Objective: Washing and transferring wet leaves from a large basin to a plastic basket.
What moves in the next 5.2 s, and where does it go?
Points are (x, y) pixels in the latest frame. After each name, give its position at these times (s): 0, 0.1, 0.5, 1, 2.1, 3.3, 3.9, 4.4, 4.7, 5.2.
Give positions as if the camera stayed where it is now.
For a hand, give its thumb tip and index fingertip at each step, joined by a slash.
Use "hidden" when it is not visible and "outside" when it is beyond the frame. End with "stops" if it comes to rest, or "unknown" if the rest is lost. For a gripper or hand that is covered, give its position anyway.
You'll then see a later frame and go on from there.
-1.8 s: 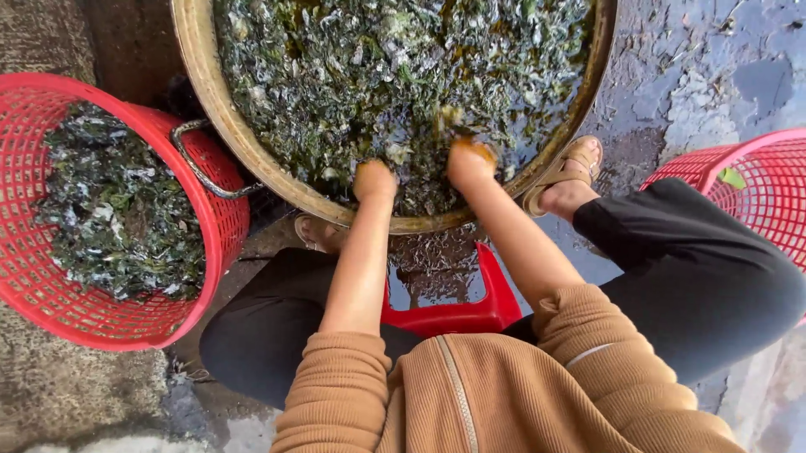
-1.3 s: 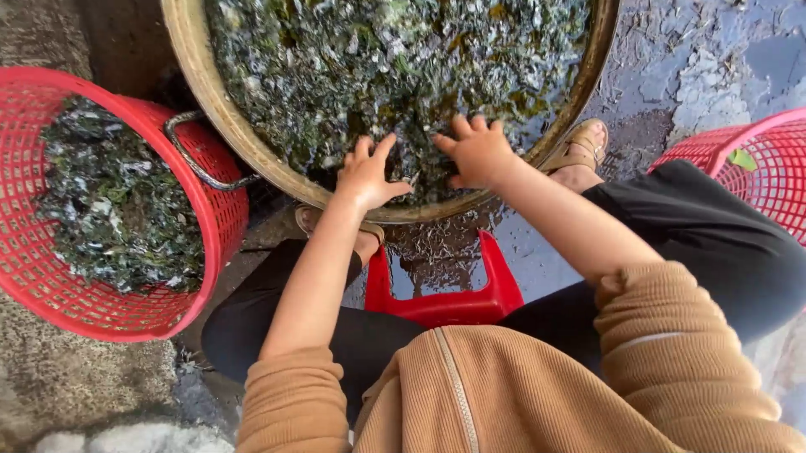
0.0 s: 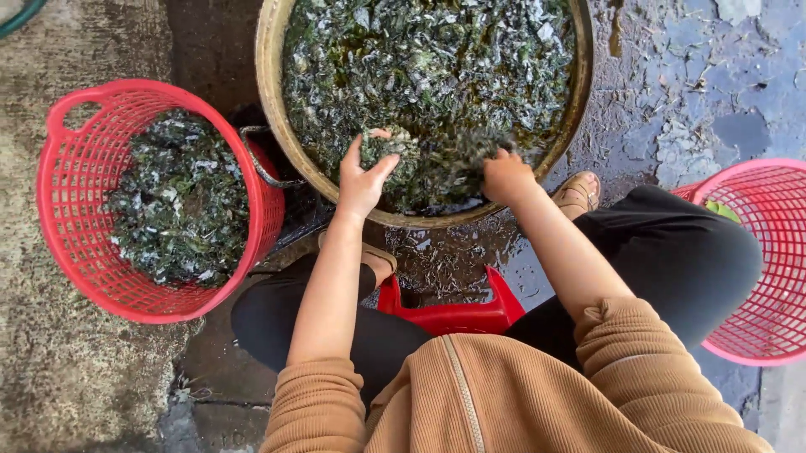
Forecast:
handful of wet green leaves: (390, 154) (376, 151) (195, 154) (195, 208) (220, 202) (239, 201) (230, 200) (225, 200) (240, 194) (251, 192)
left hand: (394, 159)/(367, 139) (376, 158)/(364, 138) (207, 156)/(171, 143) (194, 202)/(168, 205) (228, 207)/(204, 194) (245, 203)/(260, 188) (239, 203)/(246, 190) (238, 202)/(250, 192) (258, 203)/(265, 189) (273, 196)/(277, 181)
right hand: (475, 181)/(480, 166) (480, 183)/(487, 168) (470, 185)/(484, 163) (414, 130)/(425, 114) (236, 192)/(233, 195) (239, 161)/(237, 180) (245, 201)/(243, 196) (250, 187)/(253, 195) (268, 199)/(271, 206) (272, 197)/(275, 207)

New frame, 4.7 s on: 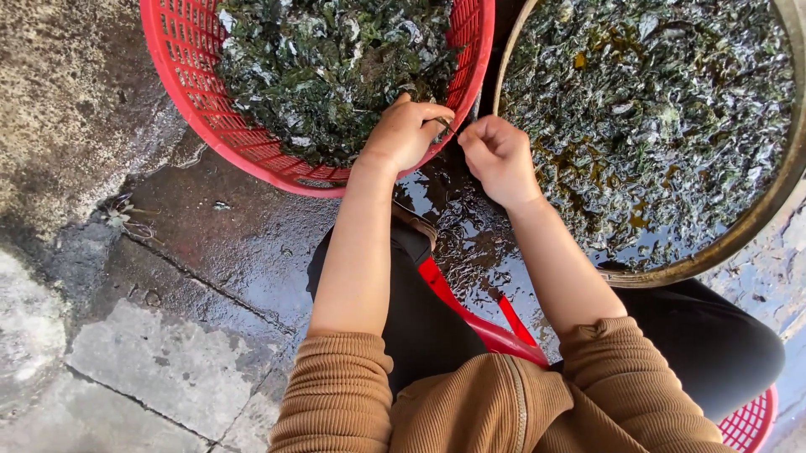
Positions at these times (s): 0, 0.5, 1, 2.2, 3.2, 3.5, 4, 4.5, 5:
handful of wet green leaves: (426, 98) (417, 97) (413, 103) (409, 92) (419, 95) (404, 97) (375, 92) (380, 85) (384, 89)
left hand: (441, 124)/(453, 114) (440, 122)/(452, 109) (409, 87)/(415, 79) (409, 103)/(427, 66) (419, 91)/(429, 86) (395, 65)/(398, 60) (344, 49)/(360, 43) (362, 55)/(362, 35) (361, 62)/(363, 41)
right hand: (465, 133)/(461, 143) (489, 143)/(486, 155) (474, 215)/(475, 207) (447, 112)/(442, 117) (511, 182)/(506, 193) (467, 182)/(461, 176) (447, 92)/(425, 59) (422, 94)/(408, 50) (439, 77)/(416, 57)

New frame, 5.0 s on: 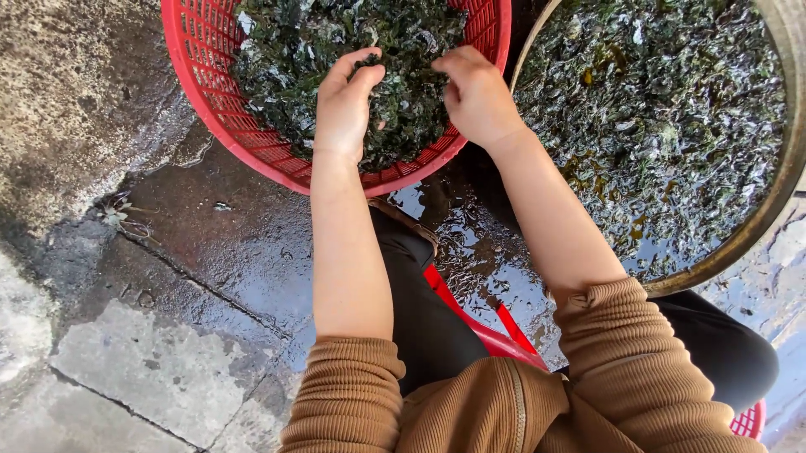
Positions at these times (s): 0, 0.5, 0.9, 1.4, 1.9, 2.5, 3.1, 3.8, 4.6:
handful of wet green leaves: (401, 96) (377, 91) (374, 93) (389, 99) (407, 105) (409, 85) (408, 102) (423, 104) (397, 99)
left hand: (380, 68)/(382, 47) (345, 65)/(350, 52) (351, 67)/(362, 49) (329, 32)/(399, 56) (415, 75)/(428, 83) (371, 31)/(382, 43) (388, 42)/(410, 53) (430, 86)/(440, 83) (375, 60)/(387, 51)
right hand: (453, 86)/(432, 66) (402, 132)/(414, 122) (419, 122)/(394, 107) (427, 85)/(420, 78) (423, 63)/(423, 71) (486, 237)/(456, 213) (423, 92)/(423, 88) (457, 91)/(458, 102) (420, 104)/(421, 66)

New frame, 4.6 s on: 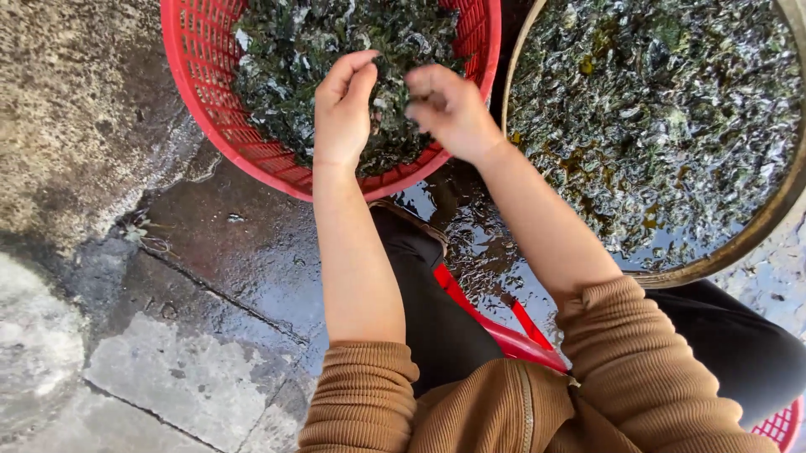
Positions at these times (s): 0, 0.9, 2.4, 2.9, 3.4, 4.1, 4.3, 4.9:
handful of wet green leaves: (390, 103) (360, 91) (382, 102) (393, 98) (397, 93) (398, 101) (393, 96) (380, 92)
left hand: (366, 66)/(378, 56) (330, 62)/(327, 34) (367, 102)/(371, 75) (388, 81)/(401, 84) (369, 82)/(369, 55) (385, 80)/(391, 80) (386, 80)/(390, 81) (371, 81)/(369, 71)
right hand: (414, 106)/(412, 69) (399, 90)/(392, 70) (402, 85)/(396, 88) (408, 83)/(410, 79) (446, 78)/(435, 74) (458, 87)/(443, 94) (525, 143)/(529, 147) (723, 239)/(720, 228)

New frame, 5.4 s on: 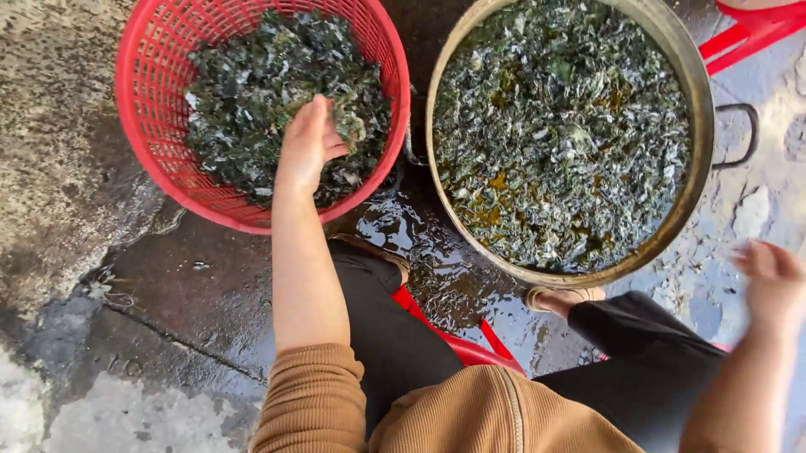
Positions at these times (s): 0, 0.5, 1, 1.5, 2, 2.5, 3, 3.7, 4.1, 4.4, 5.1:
handful of wet green leaves: (340, 128) (351, 150) (347, 142) hidden hidden hidden hidden hidden hidden hidden hidden
left hand: (324, 97)/(334, 100) (354, 152)/(357, 113) (356, 131)/(348, 140) (277, 150)/(273, 122) (284, 151)/(263, 129) (264, 152)/(242, 138) (267, 153)/(268, 135) (246, 135)/(231, 150) (295, 144)/(292, 114) (340, 126)/(347, 117) (191, 108)/(205, 111)
right hand: (735, 243)/(729, 239) (348, 136)/(343, 126) (365, 104)/(365, 112) (384, 109)/(383, 94) (314, 138)/(317, 126) (317, 148)/(326, 113) (343, 129)/(351, 121) (302, 163)/(302, 155) (308, 122)/(311, 128) (338, 118)/(338, 128) (426, 269)/(428, 270)

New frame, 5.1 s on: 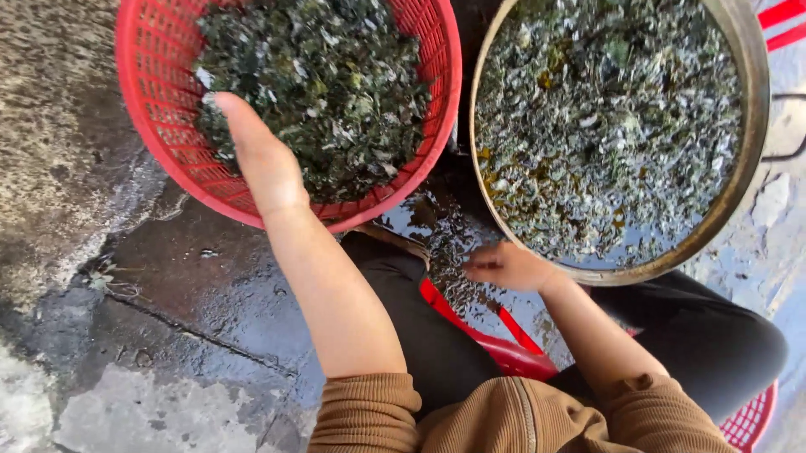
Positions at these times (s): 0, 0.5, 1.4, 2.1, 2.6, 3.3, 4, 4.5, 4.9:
left hand: (219, 97)/(224, 95) (205, 127)/(231, 104) (344, 100)/(349, 97) (352, 115)/(352, 104) (340, 138)/(327, 112) (323, 118)/(325, 107) (338, 108)/(330, 96) (240, 131)/(229, 134) (306, 135)/(287, 115)
right hand: (464, 267)/(464, 267) (362, 75)/(356, 68) (358, 104)/(356, 105) (382, 76)/(379, 79) (389, 66)/(384, 78) (528, 158)/(518, 171) (521, 302)/(515, 291) (542, 293)/(536, 281) (530, 299)/(524, 286)

